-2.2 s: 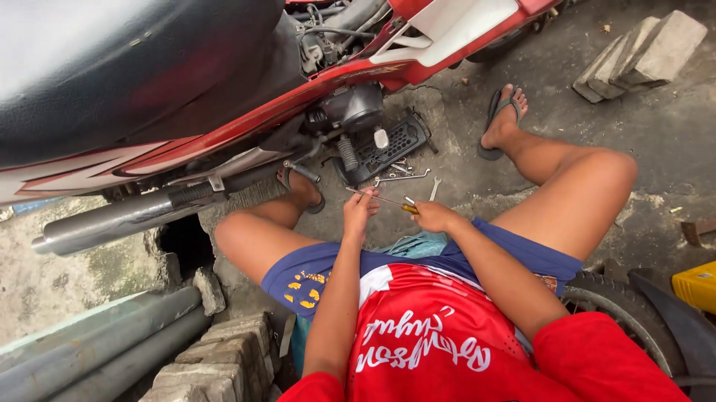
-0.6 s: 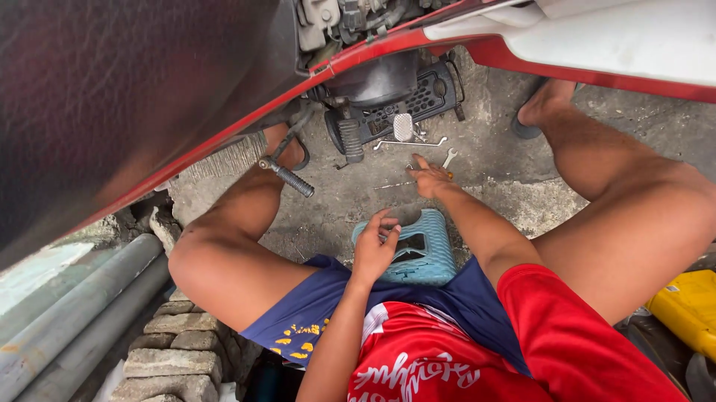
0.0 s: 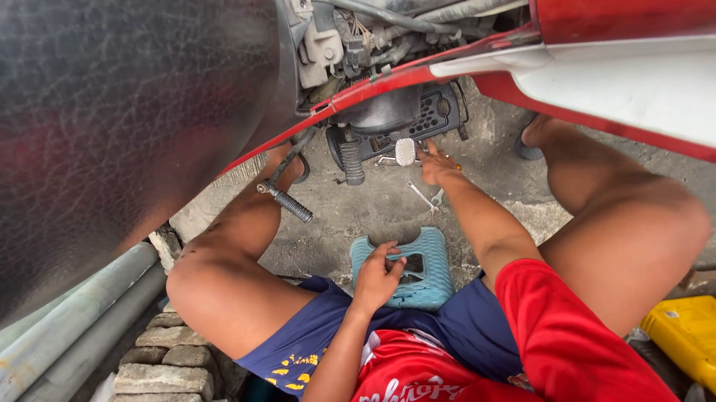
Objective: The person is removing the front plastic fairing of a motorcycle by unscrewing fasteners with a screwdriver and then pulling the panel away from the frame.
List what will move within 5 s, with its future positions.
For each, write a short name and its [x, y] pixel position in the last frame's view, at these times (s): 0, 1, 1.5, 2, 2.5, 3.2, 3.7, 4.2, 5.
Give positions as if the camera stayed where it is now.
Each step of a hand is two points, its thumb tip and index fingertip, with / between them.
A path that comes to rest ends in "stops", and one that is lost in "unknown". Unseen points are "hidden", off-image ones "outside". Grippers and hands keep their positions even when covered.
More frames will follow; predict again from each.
long screwdriver with yellow handle: [441, 165] [436, 200] [417, 241] [514, 284] [563, 311] [633, 312] [679, 283] outside outside
small red and white bottle cap: [436, 201] [436, 201] [450, 203] [473, 205] [496, 209] [532, 198] [533, 111] outside outside
left hand: [402, 258]/[395, 242] [399, 277]/[391, 256] [379, 303]/[369, 277] [360, 355]/[356, 328] outside [639, 356]/[645, 284] [620, 282]/[630, 254] [552, 37]/[614, 1] outside
right hand: [427, 172]/[419, 150] [431, 209]/[438, 205] [421, 254]/[426, 246] [485, 299]/[493, 286] [525, 318]/[529, 304] [577, 311]/[584, 302] [625, 266]/[628, 265] outside outside

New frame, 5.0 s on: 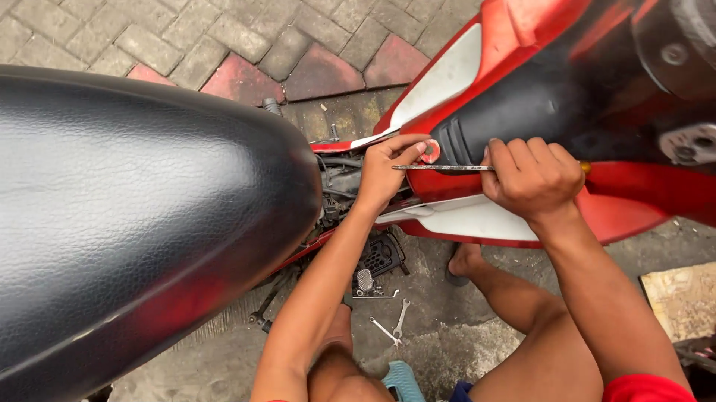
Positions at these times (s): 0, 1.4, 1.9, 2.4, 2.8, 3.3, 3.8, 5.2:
left hand: [429, 144]/[428, 130] [428, 159]/[430, 140] [430, 163]/[428, 134] [435, 161]/[430, 134] [437, 161]/[430, 136] [437, 161]/[438, 136] [440, 159]/[443, 134] [437, 161]/[455, 117]
right hand: [499, 146]/[501, 144] [512, 142]/[509, 140] [510, 143]/[508, 141] [508, 142]/[507, 140] [507, 143]/[507, 141] [519, 141]/[514, 152] stops

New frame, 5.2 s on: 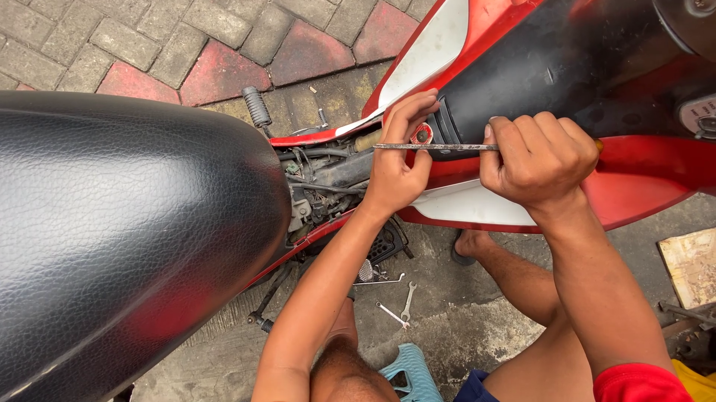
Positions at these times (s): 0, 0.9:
left hand: [418, 151]/[433, 101] [411, 146]/[413, 118]

